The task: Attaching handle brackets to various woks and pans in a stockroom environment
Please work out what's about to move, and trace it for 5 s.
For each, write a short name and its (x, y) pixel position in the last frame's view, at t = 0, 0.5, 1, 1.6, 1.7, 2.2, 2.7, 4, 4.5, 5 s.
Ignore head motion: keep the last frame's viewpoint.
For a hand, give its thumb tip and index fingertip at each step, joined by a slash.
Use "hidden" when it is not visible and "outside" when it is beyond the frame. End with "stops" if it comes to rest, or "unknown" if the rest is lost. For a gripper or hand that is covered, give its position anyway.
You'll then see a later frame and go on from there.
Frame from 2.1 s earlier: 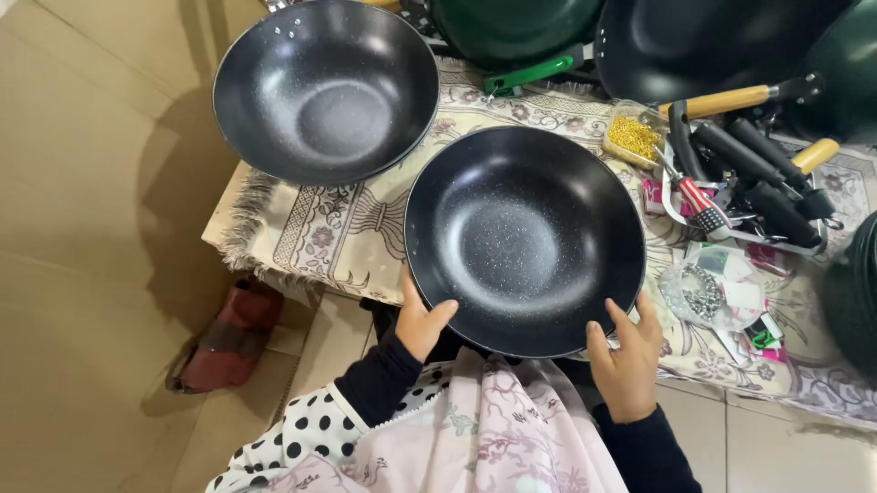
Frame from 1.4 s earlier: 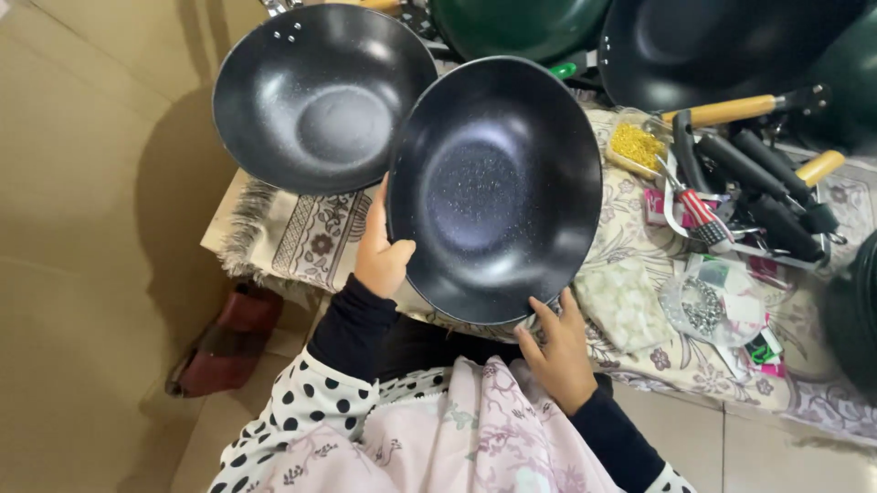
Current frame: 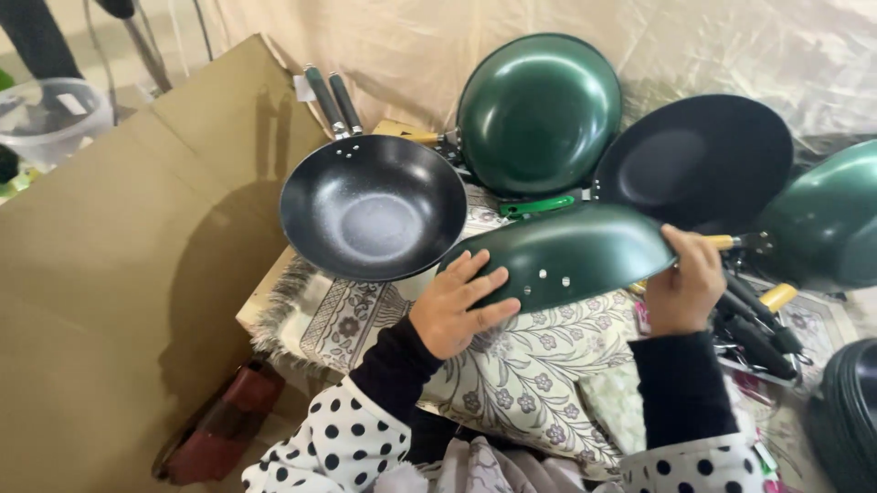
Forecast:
green wok with black interior: (559, 257) (555, 328) (552, 345) (560, 347) (561, 345) (592, 332) (603, 342) (565, 338) (560, 335) (555, 331)
silver metal handle bracket: hidden hidden hidden hidden hidden hidden hidden (687, 380) (605, 436) (589, 428)
left hand: (488, 305)/(516, 306) (533, 373)/(566, 368) (568, 417)/(589, 420) (567, 416)/(591, 421) (568, 414)/(591, 421) (590, 400)/(601, 404) (630, 426)/(636, 425) (561, 404)/(588, 394) (550, 401)/(581, 389) (546, 404)/(572, 390)
right hand: (675, 258)/(665, 231) (650, 353)/(663, 336) (614, 413)/(652, 374) (597, 447)/(632, 407) (600, 446)/(631, 407) (711, 355)/(708, 347) (708, 339)/(703, 331) (683, 407)/(693, 407) (620, 443)/(628, 446) (600, 426)/(599, 431)

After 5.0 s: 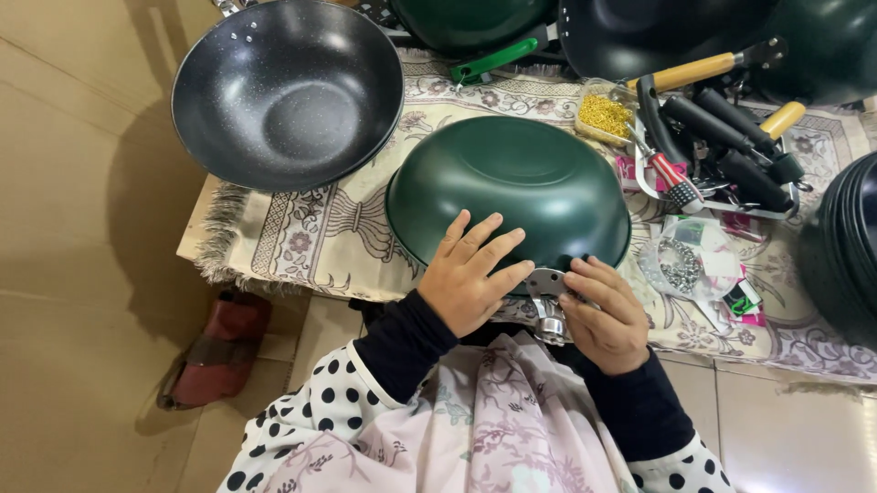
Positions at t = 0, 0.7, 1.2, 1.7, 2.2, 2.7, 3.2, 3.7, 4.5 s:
silver metal handle bracket: (547, 301) (546, 301) (544, 292) (546, 287) (546, 282) stops
left hand: (506, 284)/(529, 265) (525, 283)/(533, 275) (514, 272)/(532, 260) (502, 265)/(529, 253) (507, 266)/(526, 255) (504, 268)/(526, 254) (503, 269)/(524, 256) (507, 267)/(523, 256) (523, 279)/(530, 269)
right hand: (559, 297)/(557, 302) (560, 303)/(546, 292) (530, 317)/(545, 298) (532, 314)/(547, 291) (532, 311)/(546, 288) (531, 310)/(547, 288) (531, 308)/(546, 287) (549, 305)/(542, 288) (545, 310)/(539, 288)

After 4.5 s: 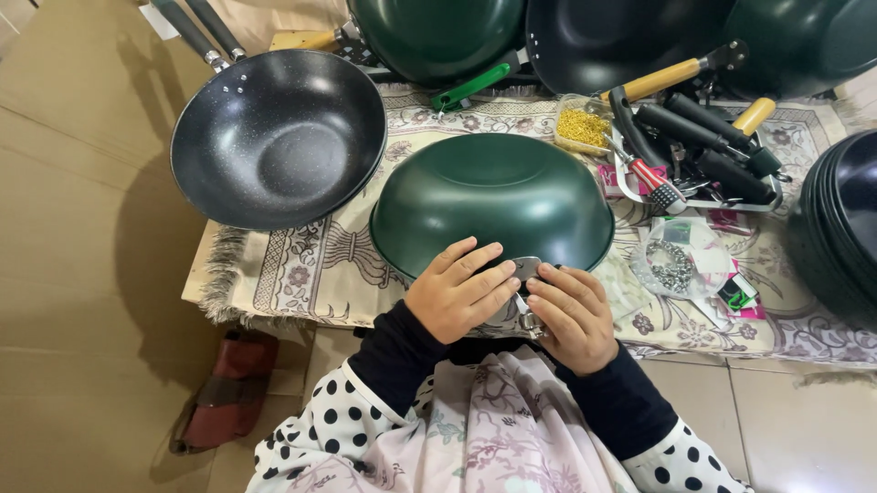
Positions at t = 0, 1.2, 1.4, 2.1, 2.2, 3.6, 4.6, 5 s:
left hand: (508, 293)/(515, 282) (506, 297)/(516, 288) (507, 298)/(517, 289) (514, 287)/(523, 278) (512, 284)/(521, 274) (512, 277)/(522, 265) stops
right hand: (533, 321)/(525, 300) (582, 301)/(589, 292) (666, 275)/(668, 266) (651, 255)/(653, 251) (651, 254)/(652, 252) (517, 271)/(521, 251) (452, 286)/(453, 275) (454, 300)/(458, 291)

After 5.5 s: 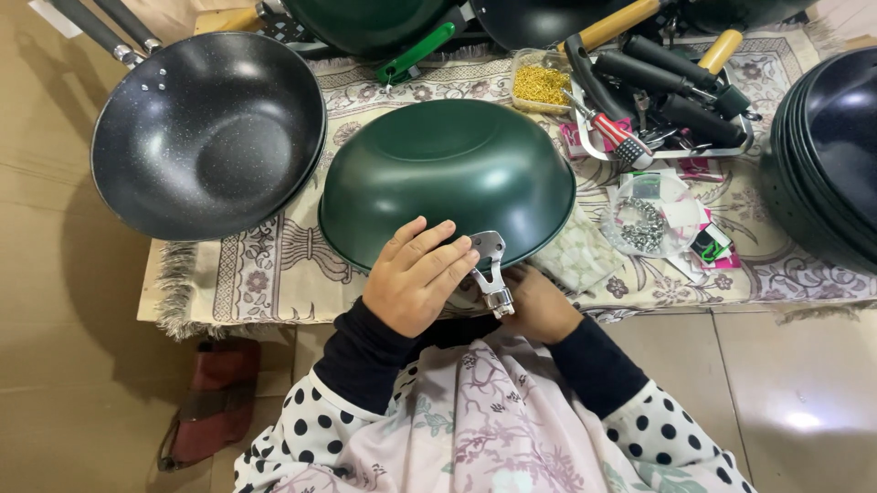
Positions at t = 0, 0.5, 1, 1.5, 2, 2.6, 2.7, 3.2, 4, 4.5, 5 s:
right hand: (482, 308)/(491, 294) (519, 293)/(521, 275) (665, 228)/(658, 231) (658, 229)/(653, 225) (576, 259)/(580, 245) (498, 267)/(511, 263) (497, 265)/(510, 260) (527, 255)/(533, 246) (536, 264)/(533, 250) (504, 266)/(493, 245) (515, 276)/(492, 242)

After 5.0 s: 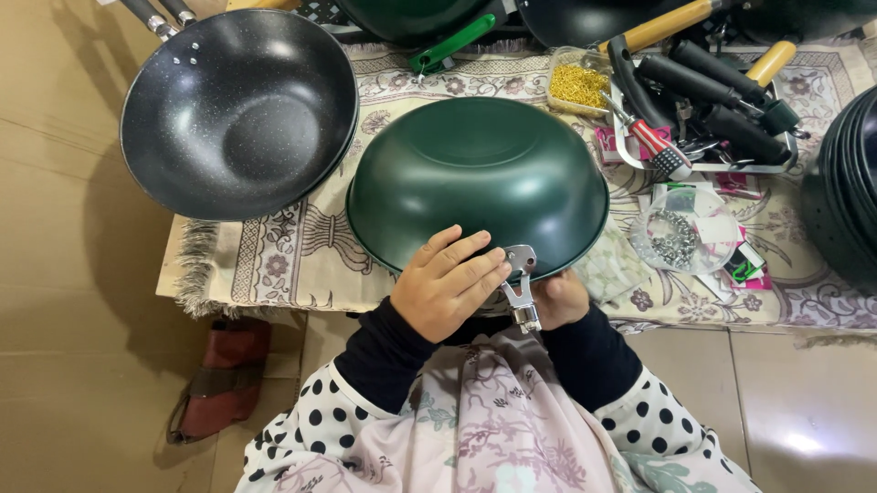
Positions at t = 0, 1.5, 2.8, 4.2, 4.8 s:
left hand: (499, 279)/(509, 264) (495, 282)/(509, 271) (496, 284)/(480, 249) (506, 283)/(489, 243) (490, 278)/(478, 243)
right hand: (541, 286)/(520, 249) (520, 257)/(520, 244) (524, 262)/(531, 250) (524, 276)/(524, 284) (674, 229)/(672, 219)

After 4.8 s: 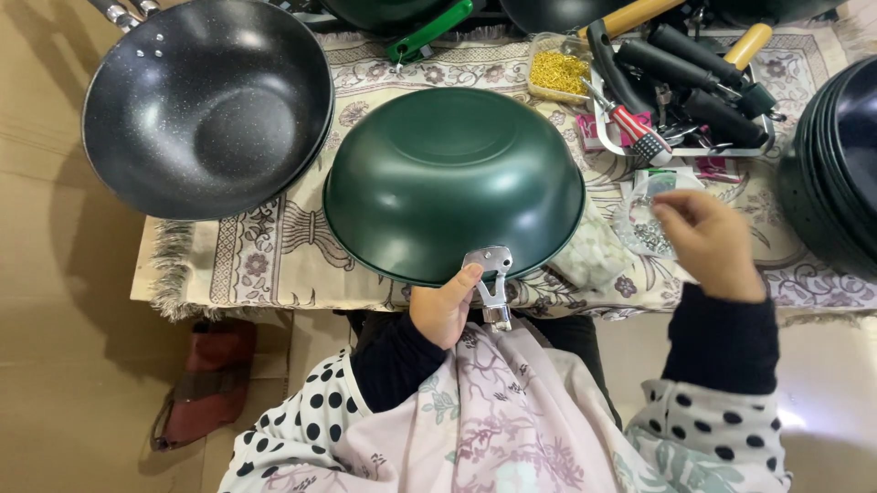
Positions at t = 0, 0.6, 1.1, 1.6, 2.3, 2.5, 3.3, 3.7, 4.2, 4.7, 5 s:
left hand: (475, 267)/(462, 231) (474, 270)/(465, 240) (473, 271)/(461, 237) (482, 266)/(466, 236) (488, 271)/(477, 245) stops
right hand: (656, 211)/(654, 202) (667, 227)/(662, 226) (668, 227)/(665, 222) (585, 248)/(587, 240) (508, 266)/(504, 265) (505, 263)/(503, 263) (494, 269)/(492, 267) (499, 270)/(492, 265) (500, 270)/(501, 269) (495, 269)/(495, 268) (499, 272)/(494, 270)

